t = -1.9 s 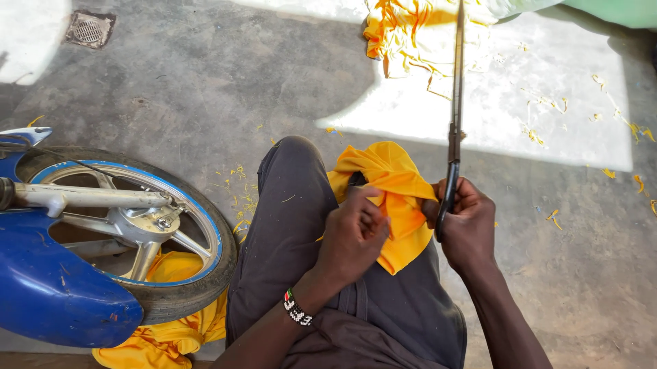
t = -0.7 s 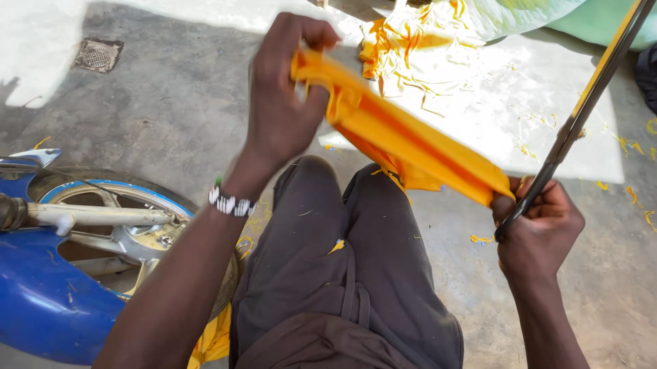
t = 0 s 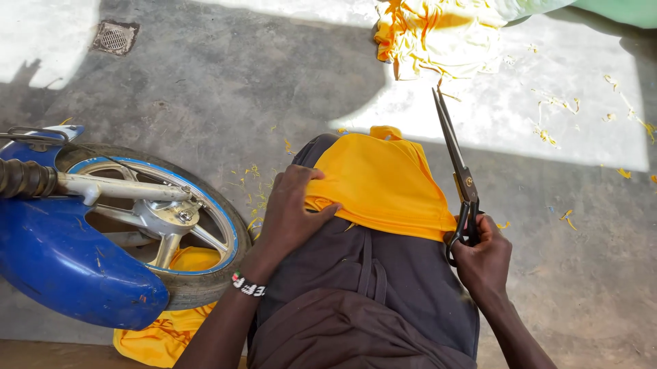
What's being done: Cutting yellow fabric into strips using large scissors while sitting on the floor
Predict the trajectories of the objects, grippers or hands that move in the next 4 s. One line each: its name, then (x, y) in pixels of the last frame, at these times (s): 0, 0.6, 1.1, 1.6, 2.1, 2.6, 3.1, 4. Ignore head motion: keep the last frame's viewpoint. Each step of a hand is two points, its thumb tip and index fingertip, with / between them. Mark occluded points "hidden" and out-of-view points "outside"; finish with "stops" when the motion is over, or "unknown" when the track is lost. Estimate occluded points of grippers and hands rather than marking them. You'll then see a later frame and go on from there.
large black-handled scissors: (465, 184) (589, 154) (487, 208) (469, 206) (482, 217) (513, 205) (477, 206) (499, 263)
yellow fabric garment: (380, 187) (420, 167) (371, 156) (353, 192) (370, 201) (382, 195) (387, 192) (381, 191)
left hand: (334, 207)/(323, 176) (319, 133)/(331, 117) (269, 91)/(279, 78) (234, 187)/(241, 179) (321, 217)/(309, 198) (478, 254)/(470, 252) (479, 237)/(461, 228) (452, 250)/(446, 243)
right hand: (448, 232)/(459, 227) (533, 203)/(550, 203) (468, 255)/(478, 254) (464, 259)/(477, 257) (471, 269)/(485, 271) (481, 256)/(495, 257) (464, 253)/(478, 252) (510, 333)/(562, 315)

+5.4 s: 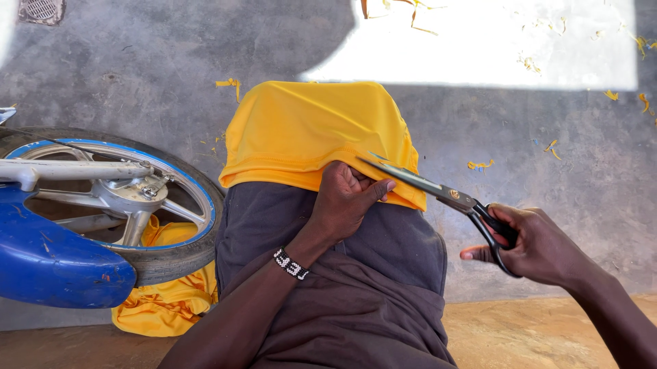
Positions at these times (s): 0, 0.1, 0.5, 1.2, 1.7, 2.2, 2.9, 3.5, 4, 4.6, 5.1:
large black-handled scissors: (454, 196) (450, 195) (437, 187) (427, 182) (419, 180) (415, 179) (414, 179) (404, 171) (405, 171) (401, 169) (389, 165)
yellow fabric garment: (318, 133) (317, 132) (315, 132) (314, 128) (308, 128) (306, 125) (303, 125) stops
left hand: (394, 184)/(380, 167) (392, 185)/(375, 164) (391, 184)/(384, 162) (368, 173)/(353, 147) (363, 173)/(345, 147) (357, 167)/(348, 144) (355, 166)/(342, 144) (356, 168)/(339, 134) (341, 157)/(334, 135) (339, 161)/(327, 147) (338, 165)/(318, 138)
right hand: (461, 259)/(511, 239) (458, 261)/(507, 238) (446, 249)/(495, 226) (431, 250)/(480, 224) (426, 247)/(476, 222) (419, 252)/(464, 219) (420, 250)/(466, 219) (412, 241)/(459, 209) (411, 234)/(459, 210) (408, 229)/(454, 208) (398, 231)/(444, 201)

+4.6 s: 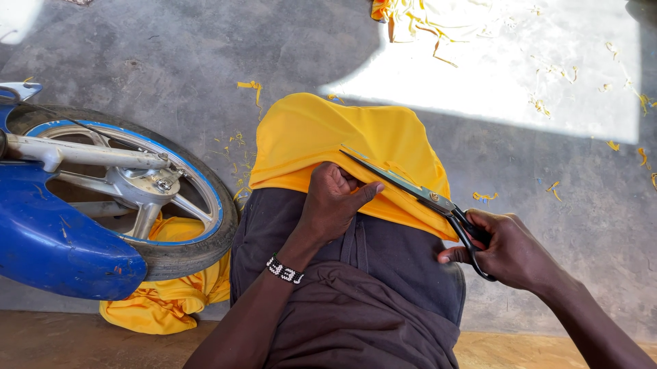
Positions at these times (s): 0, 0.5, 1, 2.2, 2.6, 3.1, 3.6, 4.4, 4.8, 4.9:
large black-handled scissors: (434, 199) (425, 194) (429, 197) (411, 187) (403, 186) (394, 180) (400, 190) (379, 181) (378, 178) (372, 173)
left hand: (382, 185)/(369, 170) (381, 190)/(362, 160) (358, 175)/(350, 156) (360, 175)/(343, 149) (348, 177)/(329, 145) (347, 177)/(328, 140) (333, 172)/(321, 147) (336, 180)/(318, 151) (336, 181)/(319, 147) (341, 181)/(325, 148)
right hand: (435, 258)/(485, 244) (427, 260)/(477, 236) (432, 260)/(478, 243) (420, 247)/(452, 231) (405, 255)/(445, 228) (400, 243)/(443, 223) (403, 253)/(443, 230) (384, 247)/(425, 223) (388, 232)/(425, 220) (382, 233)/(416, 219)

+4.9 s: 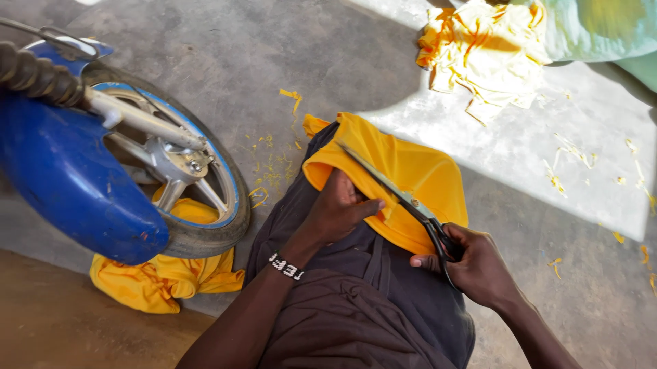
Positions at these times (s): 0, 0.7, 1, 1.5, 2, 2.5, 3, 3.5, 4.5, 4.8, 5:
large black-handled scissors: (414, 204) (420, 161) (495, 224) (526, 250) (381, 154) (488, 135) (460, 207) (460, 224) (541, 191) (524, 171) (532, 178)
yellow fabric garment: (395, 176) (401, 186) (437, 215) (429, 198) (404, 186) (407, 191) (414, 206) (412, 192) (416, 201) (410, 192) (409, 190)
left hand: (387, 204)/(379, 171) (365, 175)/(370, 161) (396, 157)/(407, 150) (354, 155)/(354, 154) (296, 185)/(291, 196) (285, 172)/(279, 169) (357, 189)/(363, 193) (357, 179)/(354, 182) (267, 169)/(259, 166) (297, 176)/(295, 183) (298, 167)/(290, 180)
right hand: (411, 262)/(448, 257) (393, 207)/(406, 206) (465, 273)/(477, 261) (476, 251)/(487, 237) (377, 205)/(397, 201) (479, 186)/(500, 186) (470, 248)/(494, 247) (471, 270)/(505, 268) (551, 238)/(564, 244) (509, 218)/(559, 218) (503, 225)/(537, 226)

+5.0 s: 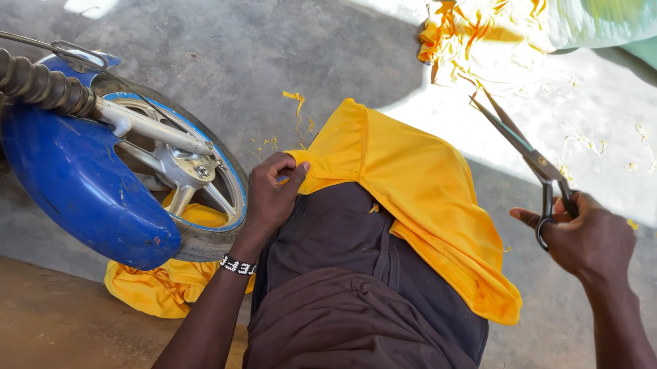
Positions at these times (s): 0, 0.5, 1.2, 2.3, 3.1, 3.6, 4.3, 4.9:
large black-handled scissors: (540, 163) (421, 196) (406, 196) (403, 193) (406, 195) (422, 188) (385, 183) (393, 160)
yellow fabric garment: (416, 182) (421, 177) (409, 176) (403, 179) (402, 181) (406, 175) (397, 176) (393, 181)
left hand: (305, 163)/(298, 177) (311, 163)/(328, 155) (307, 189)/(311, 191) (295, 195)/(307, 192) (274, 174)/(281, 175) (311, 176)/(311, 173) (300, 176)/(302, 179) (273, 184)/(264, 178)
right hand: (513, 212)/(548, 212) (425, 242)/(463, 242) (421, 243)/(454, 238) (473, 234)/(468, 213) (443, 237)/(476, 225) (450, 234)/(489, 221) (420, 226)/(444, 201) (405, 212)/(444, 209)

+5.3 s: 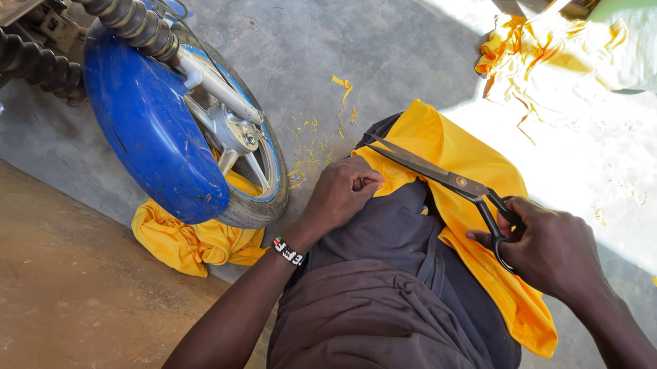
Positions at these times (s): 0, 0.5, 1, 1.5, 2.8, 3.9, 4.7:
large black-handled scissors: (461, 182) (488, 212) (485, 213) (477, 207) (440, 110) (461, 112) (460, 122)
yellow fabric garment: (467, 190) (471, 189) (473, 190) (472, 190) (477, 175) (504, 187) (502, 194)
left hand: (377, 184)/(382, 180) (372, 178)/(375, 178) (372, 181)/(376, 184) (371, 175)/(370, 177) (393, 171)/(399, 140) (427, 160)/(430, 157) (416, 176)/(408, 165)
right hand: (474, 235)/(516, 238) (507, 268)/(561, 269) (506, 269)/(559, 270) (532, 265)/(546, 249) (408, 172)/(430, 174) (434, 160)/(444, 165) (434, 165)/(443, 172)

